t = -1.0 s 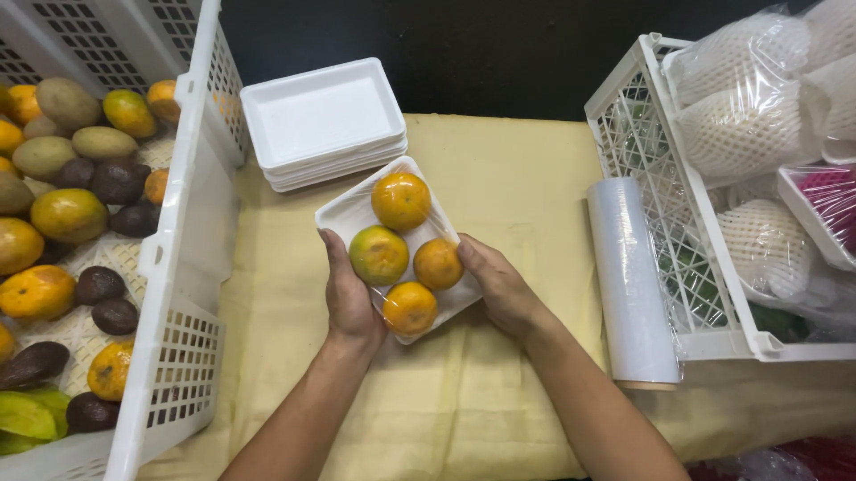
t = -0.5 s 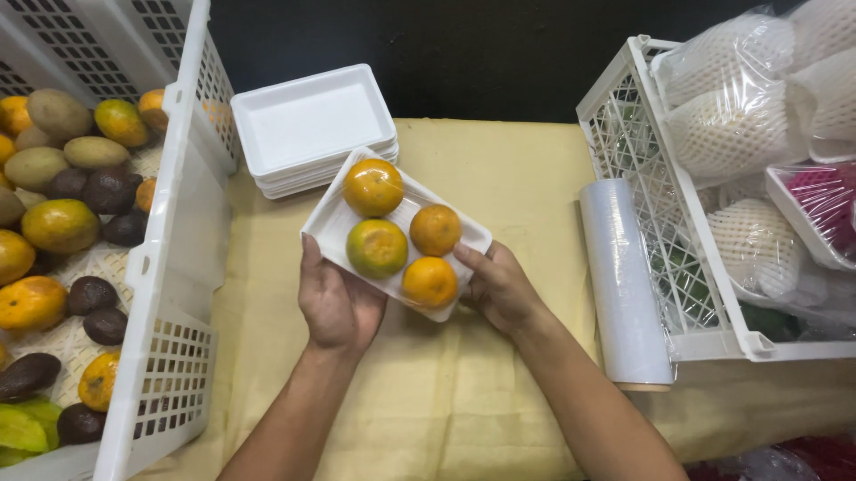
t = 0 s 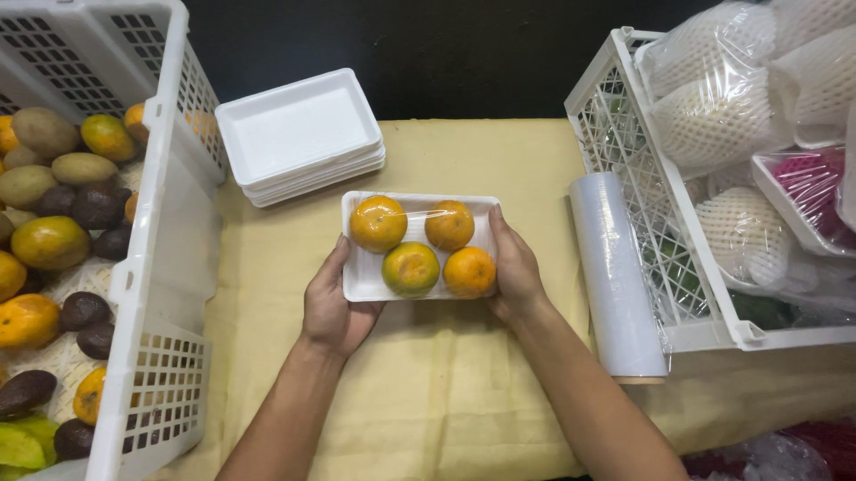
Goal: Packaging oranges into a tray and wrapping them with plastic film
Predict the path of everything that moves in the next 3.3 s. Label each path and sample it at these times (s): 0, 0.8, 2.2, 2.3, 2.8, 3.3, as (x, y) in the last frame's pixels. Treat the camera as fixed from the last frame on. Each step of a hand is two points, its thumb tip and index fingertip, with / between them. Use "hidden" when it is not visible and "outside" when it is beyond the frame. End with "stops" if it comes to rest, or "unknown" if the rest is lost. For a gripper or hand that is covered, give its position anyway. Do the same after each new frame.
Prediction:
plastic-wrapped white tray of four oranges: (421, 246) (407, 239) outside outside outside outside
left hand: (344, 241)/(375, 217) (329, 236)/(368, 212) (391, 252)/(409, 244) stops
right hand: (494, 205)/(462, 218) (465, 236)/(472, 199) unknown

